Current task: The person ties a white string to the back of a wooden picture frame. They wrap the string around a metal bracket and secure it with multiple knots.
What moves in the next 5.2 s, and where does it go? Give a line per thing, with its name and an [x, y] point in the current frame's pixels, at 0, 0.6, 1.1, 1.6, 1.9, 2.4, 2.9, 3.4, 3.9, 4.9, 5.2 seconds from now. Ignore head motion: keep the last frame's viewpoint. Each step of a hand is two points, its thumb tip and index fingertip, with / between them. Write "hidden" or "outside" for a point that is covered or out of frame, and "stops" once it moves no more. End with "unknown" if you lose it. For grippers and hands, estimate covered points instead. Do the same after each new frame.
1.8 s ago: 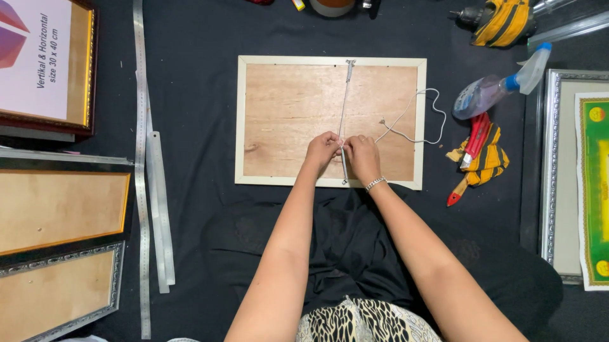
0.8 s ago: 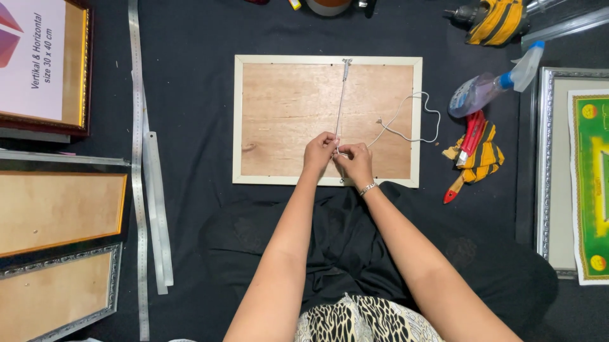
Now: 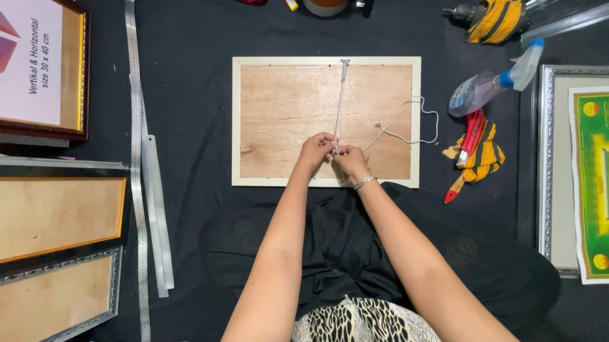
white string: [371, 143] [372, 142] [373, 133] [362, 137] [362, 137] [363, 136] [367, 137] [365, 144] [382, 130] [372, 141] [372, 141]
right hand: [333, 159]/[334, 153] [332, 154]/[337, 155] [340, 149]/[345, 152] [343, 150]/[343, 150] [341, 151]/[343, 152] [342, 150]/[342, 151] [346, 147]/[346, 148] [420, 114]/[420, 120] [516, 83]/[509, 93] [343, 149]/[345, 147] [341, 150]/[343, 148]

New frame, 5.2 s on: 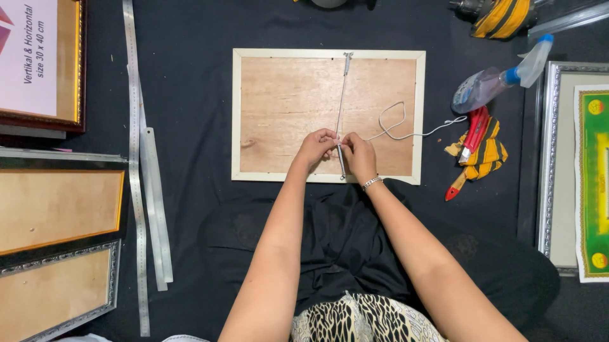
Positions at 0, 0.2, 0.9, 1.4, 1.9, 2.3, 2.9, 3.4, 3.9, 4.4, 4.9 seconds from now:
white string: [372, 138] [377, 135] [373, 136] [373, 137] [373, 136] [370, 135] [368, 133] [370, 135] [367, 135] [382, 125] [370, 136]
right hand: [341, 146]/[343, 144] [342, 147]/[344, 145] [336, 155]/[338, 149] [334, 151]/[339, 150] [336, 148]/[344, 149] [340, 147]/[343, 148] [345, 145]/[347, 146] [342, 142]/[343, 151] [393, 118]/[387, 120] [467, 84]/[452, 88] [398, 132]/[409, 116]

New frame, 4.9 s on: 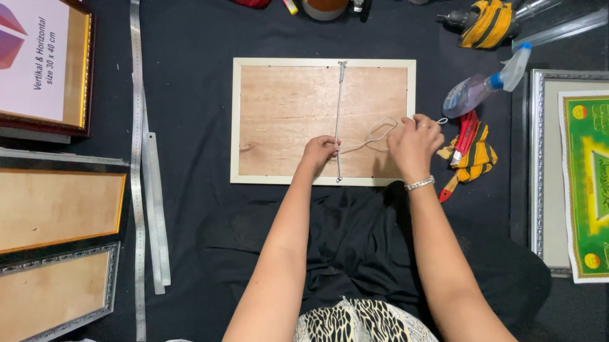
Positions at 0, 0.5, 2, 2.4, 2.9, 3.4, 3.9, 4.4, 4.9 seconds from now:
right hand: [393, 138]/[404, 122] [340, 153]/[340, 151] [341, 150]/[343, 151] [341, 154]/[340, 149] [339, 155]/[338, 150] [335, 157]/[341, 155] [336, 157]/[339, 159] [345, 151]/[345, 155] [403, 119]/[400, 128]

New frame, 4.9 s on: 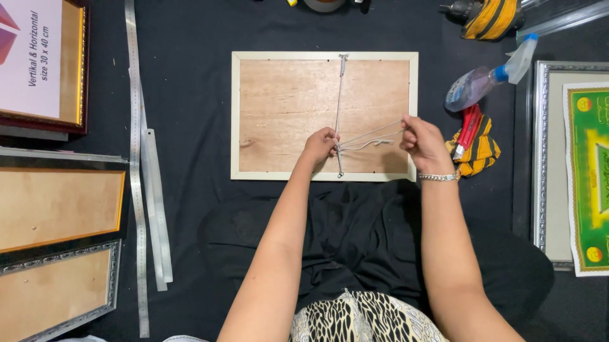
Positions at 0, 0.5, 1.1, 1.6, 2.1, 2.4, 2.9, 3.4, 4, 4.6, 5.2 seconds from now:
white string: [364, 144] [375, 127] [366, 124] [374, 132] [372, 134] [371, 133] [368, 133] [365, 132] [364, 131] [366, 129] [368, 143]
right hand: [404, 116]/[402, 124] [440, 90]/[443, 87] [340, 149]/[342, 147] [342, 149]/[346, 148] [342, 147]/[345, 149] [342, 147]/[345, 149] [337, 147]/[337, 148] [334, 152]/[339, 151] [338, 150]/[341, 152] [351, 142]/[349, 146] [431, 109]/[425, 120]

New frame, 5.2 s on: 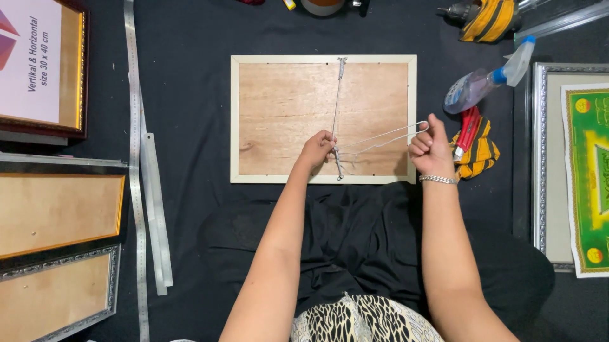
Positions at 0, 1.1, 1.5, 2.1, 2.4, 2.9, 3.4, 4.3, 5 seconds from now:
white string: [367, 148] [370, 140] [374, 138] [375, 139] [373, 142] [364, 146] [363, 147] [345, 154] [371, 134]
right hand: [430, 114]/[424, 126] [336, 155]/[339, 151] [337, 149]/[342, 149] [338, 150]/[345, 150] [337, 149]/[339, 151] [335, 155]/[333, 153] [332, 158]/[336, 157] [359, 150]/[358, 154] [449, 106]/[441, 117]

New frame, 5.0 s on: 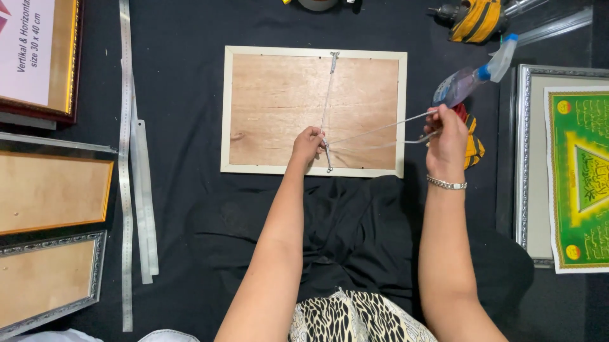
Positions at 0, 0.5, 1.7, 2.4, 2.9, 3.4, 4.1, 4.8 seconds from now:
white string: [366, 132] [349, 135] [351, 125] [350, 124] [351, 122] [351, 125] stops
right hand: [443, 105]/[435, 116] [378, 121]/[385, 106] [329, 146]/[333, 145] [326, 147]/[327, 147] [326, 148]/[326, 145] [328, 147]/[329, 146] [323, 156]/[323, 150] [329, 149]/[332, 151]

